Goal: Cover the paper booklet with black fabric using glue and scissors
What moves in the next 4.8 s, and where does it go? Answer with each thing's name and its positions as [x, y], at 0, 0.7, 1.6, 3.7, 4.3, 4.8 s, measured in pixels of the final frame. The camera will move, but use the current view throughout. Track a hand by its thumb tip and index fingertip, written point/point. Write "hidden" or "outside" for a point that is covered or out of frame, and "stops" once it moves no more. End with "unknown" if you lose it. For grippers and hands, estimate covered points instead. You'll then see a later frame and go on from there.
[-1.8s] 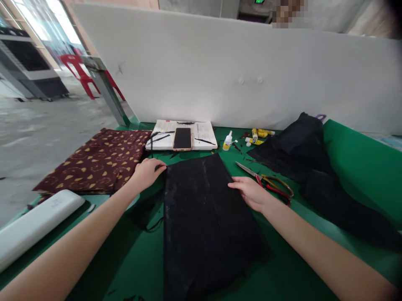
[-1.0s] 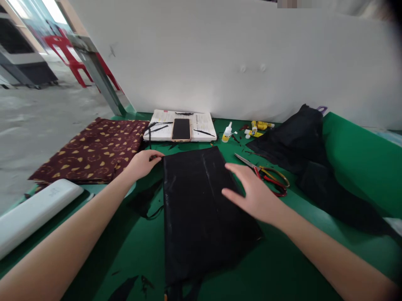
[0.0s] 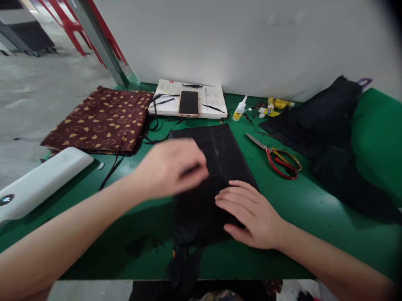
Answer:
booklet with black fabric cover: [210, 180] [207, 180] [210, 163] [197, 165] [208, 169] [219, 164]
left hand: [204, 177]/[199, 176] [130, 183]/[143, 186] [181, 138]/[180, 130] [180, 188]/[178, 201] [208, 207]/[212, 195] [213, 199]/[224, 195]
right hand: [224, 229]/[216, 205] [235, 200]/[228, 192] [215, 208]/[204, 193] [238, 168]/[239, 152] [243, 182]/[245, 162] [260, 177]/[265, 159]

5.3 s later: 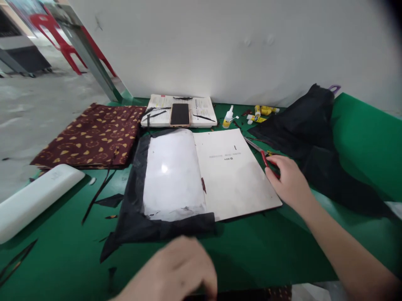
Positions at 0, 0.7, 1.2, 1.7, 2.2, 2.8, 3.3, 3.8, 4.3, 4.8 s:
scissors with red and yellow handles: [263, 152] [263, 154] [265, 151] [242, 184] [233, 218] [218, 231] [225, 228] [235, 230] [252, 211] [239, 195]
right hand: [267, 169]/[265, 159] [268, 163]/[273, 155] [273, 160]/[281, 155] [259, 202]/[261, 184] [260, 243]/[254, 214] [248, 245]/[244, 224] [256, 239]/[256, 217] [268, 241]/[270, 219] [277, 225]/[285, 204] [262, 206]/[266, 188]

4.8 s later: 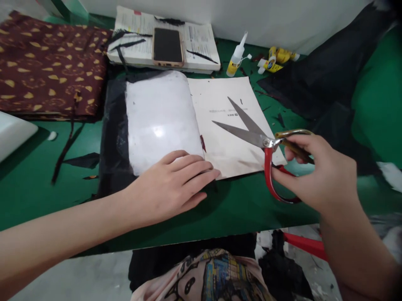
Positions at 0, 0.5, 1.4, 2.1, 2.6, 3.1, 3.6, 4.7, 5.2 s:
scissors with red and yellow handles: [269, 143] [230, 127] [229, 130] [229, 131] [232, 134] [240, 129] [237, 130] stops
left hand: [204, 190]/[217, 174] [197, 172]/[203, 164] [205, 181]/[210, 182] [199, 184]/[202, 185] [198, 222]/[206, 207] [194, 188]/[193, 195] [197, 183]/[203, 182] [202, 199]/[205, 191] [198, 186]/[202, 183]
right hand: [272, 165]/[282, 144] [234, 144]/[240, 128] [234, 146]/[239, 131] [234, 146]/[239, 132] [239, 150]/[242, 132] [246, 144]/[250, 127] [245, 145]/[248, 127] [242, 147]/[244, 130] [242, 147]/[245, 131]

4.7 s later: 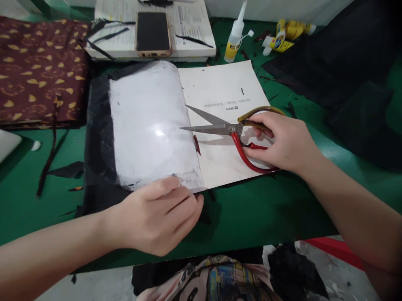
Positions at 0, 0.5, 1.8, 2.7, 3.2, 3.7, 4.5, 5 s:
left hand: [192, 215]/[199, 202] [189, 198]/[194, 195] [177, 212]/[190, 198] [182, 206]/[196, 197] [188, 199]/[198, 192] [189, 198]/[197, 195] [188, 190]/[208, 190] [190, 190]/[205, 193]

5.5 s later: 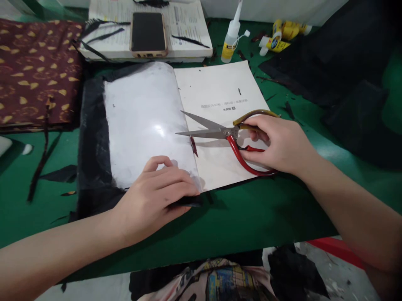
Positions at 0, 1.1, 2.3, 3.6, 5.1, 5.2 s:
scissors with red and yellow handles: [231, 133] [240, 174] [222, 186] stops
left hand: [192, 195]/[196, 198] [181, 198]/[191, 206] [177, 229]/[194, 208] [174, 230]/[193, 210] [178, 232]/[195, 208] [178, 232]/[196, 208]
right hand: [241, 149]/[243, 132] [260, 178]/[251, 165] [239, 185]/[237, 168] [240, 184]/[237, 169] [236, 185]/[237, 169] [235, 187]/[236, 170]

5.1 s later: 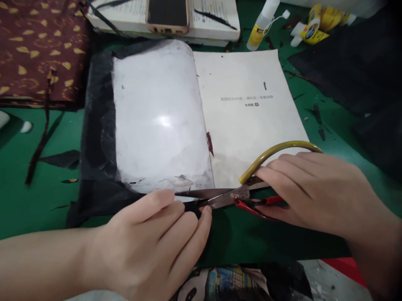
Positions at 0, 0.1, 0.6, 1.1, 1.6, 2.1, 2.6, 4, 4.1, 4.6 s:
booklet with black fabric cover: [203, 119] [203, 119] [204, 119] [203, 119] [204, 118] [205, 121] [203, 124] stops
scissors with red and yellow handles: [237, 195] [237, 195] [235, 195] [237, 194] [251, 190] [261, 158] [281, 169] [253, 199] [249, 202] [242, 204]
left hand: [190, 242]/[210, 215] [191, 242]/[210, 215] [191, 244]/[210, 216] [188, 245]/[209, 218] [188, 215]/[203, 211] [197, 187]/[201, 185] [194, 185]/[197, 185] [195, 206]/[198, 220] [197, 206]/[200, 221] [195, 190]/[199, 199]
right hand: [255, 193]/[257, 175] [254, 195]/[256, 175] [253, 197]/[256, 178] [254, 198]/[255, 178] [267, 192]/[272, 173] [279, 165]/[280, 147] [303, 176]/[292, 160] [272, 209]/[271, 189] [270, 210]/[268, 190] [258, 215]/[263, 195]

